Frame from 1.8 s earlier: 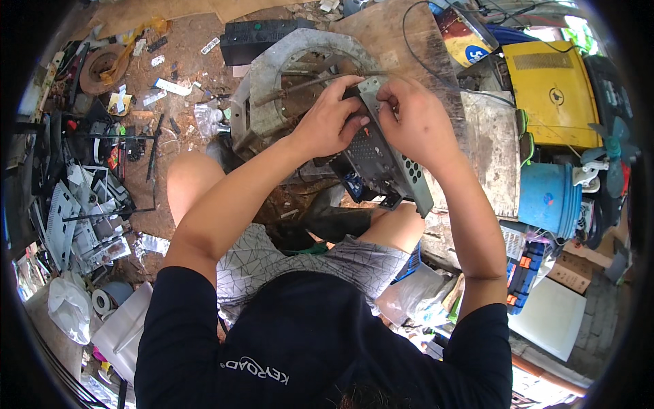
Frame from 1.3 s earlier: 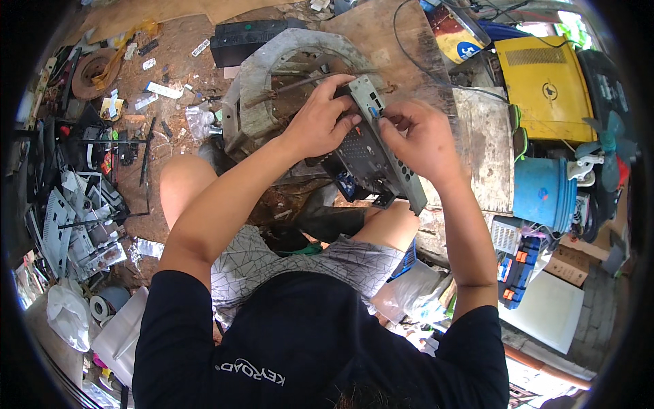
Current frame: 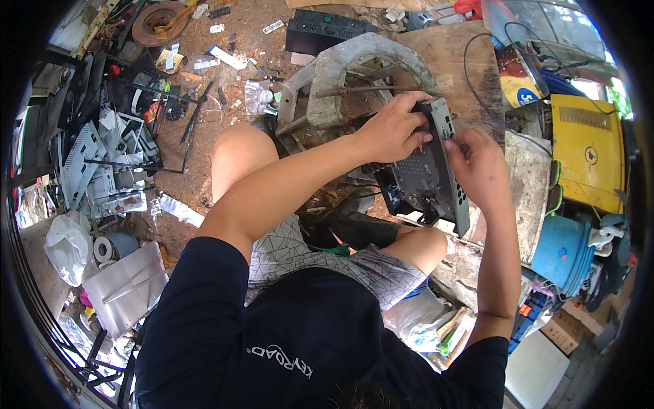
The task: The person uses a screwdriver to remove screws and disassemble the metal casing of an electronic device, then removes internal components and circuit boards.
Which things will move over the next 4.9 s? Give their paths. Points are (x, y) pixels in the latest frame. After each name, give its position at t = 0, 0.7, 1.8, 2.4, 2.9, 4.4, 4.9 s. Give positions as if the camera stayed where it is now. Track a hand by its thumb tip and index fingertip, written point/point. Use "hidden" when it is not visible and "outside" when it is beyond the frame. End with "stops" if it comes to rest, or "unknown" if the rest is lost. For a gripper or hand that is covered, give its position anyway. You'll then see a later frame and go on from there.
grey metal device casing: (429, 172) (429, 172) (430, 171) (431, 172) (432, 173) (432, 170) (428, 158)
right hand: (452, 145)/(460, 144) (453, 145)/(459, 145) (450, 144)/(460, 144) (455, 145)/(461, 142) (424, 78)/(426, 41) (463, 164)/(468, 170) (458, 124)/(469, 114)

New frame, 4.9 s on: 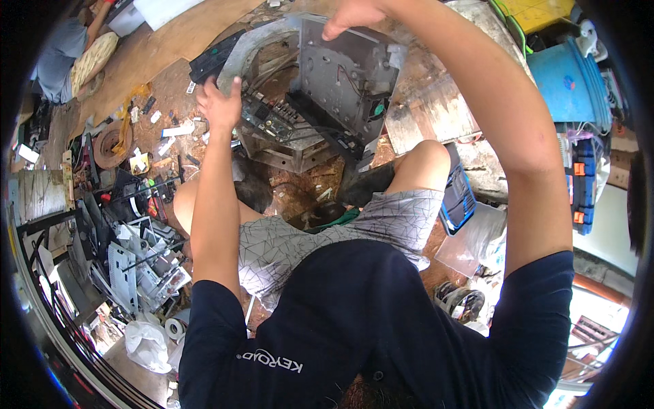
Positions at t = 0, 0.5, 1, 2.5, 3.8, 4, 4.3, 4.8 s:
grey metal device casing: (342, 87) (352, 99) (358, 117) (324, 107) stops
orange-handled screwdriver: hidden hidden hidden (410, 3) (307, 48) (299, 48) (293, 61) (307, 45)
left hand: (240, 77)/(219, 75) (335, 176)/(314, 150) (315, 176)/(291, 141) (281, 124)/(267, 89) (312, 113)/(281, 85) stops
right hand: (333, 41)/(350, 25) (354, 45)/(366, 43) (381, 61)/(380, 71) (408, 6)/(400, 2) (320, 45)/(332, 37) (316, 45)/(328, 38) (322, 53)/(297, 46) (322, 36)/(330, 34)

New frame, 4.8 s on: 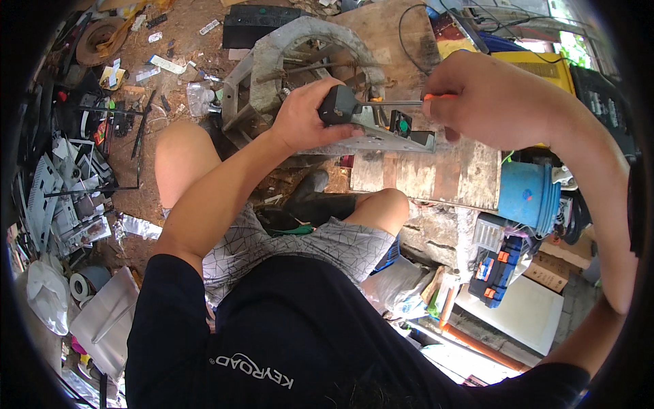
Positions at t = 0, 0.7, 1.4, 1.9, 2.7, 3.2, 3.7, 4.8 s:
right hand: (451, 110)/(448, 108) (441, 104)/(440, 91) (449, 97)/(425, 62) (442, 98)/(431, 75) (442, 110)/(433, 80) (434, 103)/(427, 66) (449, 118)/(441, 93) (447, 101)/(431, 72)

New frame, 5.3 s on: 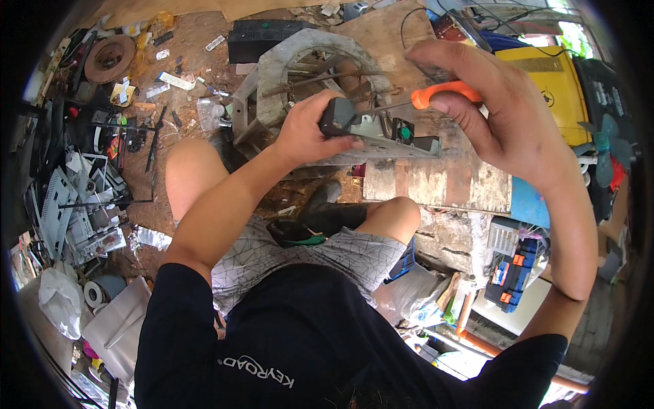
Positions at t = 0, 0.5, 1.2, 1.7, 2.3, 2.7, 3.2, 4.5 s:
grey metal device casing: (374, 143) (375, 144) (373, 143) (373, 142) (373, 142) (376, 140) (374, 131) (341, 151)
orange-handled screwdriver: (421, 98) (422, 100) (421, 99) (424, 101) (492, 63) (431, 208) (436, 206) (408, 117)
left hand: (358, 148)/(345, 106) (359, 147)/(346, 106) (358, 148)/(345, 105) (358, 148)/(344, 105) (356, 147)/(344, 104) (351, 144)/(341, 99) (342, 114)/(330, 85) (302, 153)/(290, 153)
right hand: (441, 104)/(425, 57) (441, 109)/(421, 59) (440, 119)/(413, 56) (443, 113)/(426, 63) (513, 91)/(509, 58) (416, 221)/(419, 200) (435, 209)/(429, 200) (393, 121)/(407, 115)

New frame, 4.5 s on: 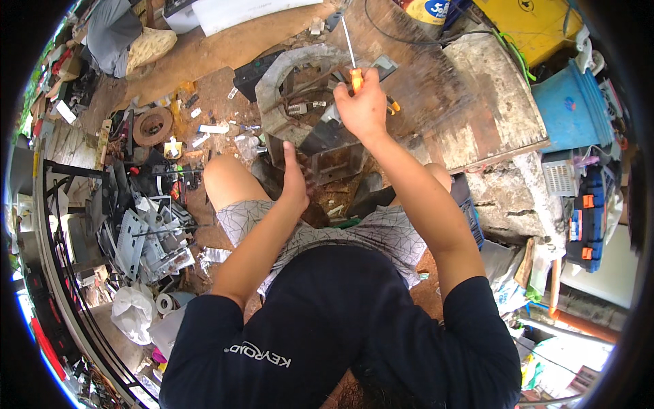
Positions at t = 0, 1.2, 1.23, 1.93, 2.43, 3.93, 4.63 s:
grey metal device casing: (325, 128) (333, 86) (333, 86) (333, 83) (327, 82) (329, 97) (327, 95)
orange-handled screwdriver: (356, 75) (335, 60) (335, 60) (330, 65) (308, 74) (310, 95) (333, 100)
left hand: (296, 141)/(301, 150) (330, 111)/(315, 82) (330, 111)/(315, 82) (332, 112)/(317, 82) (330, 113)/(312, 81) (334, 133)/(318, 100) (335, 132)/(317, 97)
right hand: (341, 83)/(357, 74) (353, 55)/(334, 52) (355, 56)/(336, 53) (324, 67)/(347, 64) (335, 59)/(324, 61) (327, 92)/(317, 94) (366, 95)/(342, 95)

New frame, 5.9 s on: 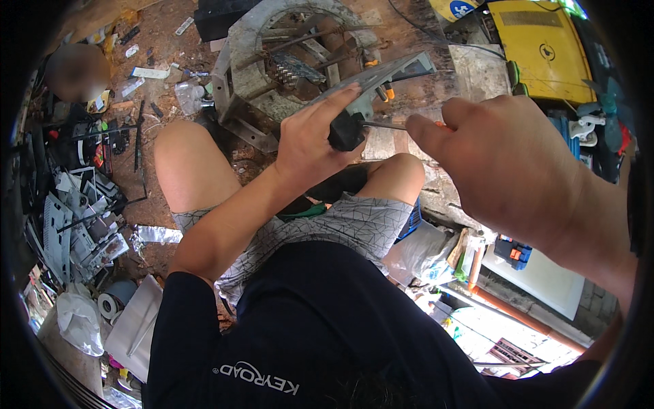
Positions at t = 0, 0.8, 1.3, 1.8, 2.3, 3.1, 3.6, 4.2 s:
orange-handled screwdriver: (415, 127) (430, 128) (435, 137) (433, 137) (422, 115) (439, 139) (424, 125) (429, 108)
left hand: (363, 135)/(358, 88) (357, 131)/(358, 85) (359, 130)/(359, 86) (360, 131)/(359, 86) (357, 128)/(345, 80) (362, 134)/(357, 88) stops
right hand: (469, 154)/(426, 125) (449, 149)/(450, 135) (452, 158)/(445, 146) (457, 149)/(432, 129) (443, 137)/(435, 98) (457, 149)/(437, 118) (449, 148)/(434, 126) (456, 137)/(447, 114)

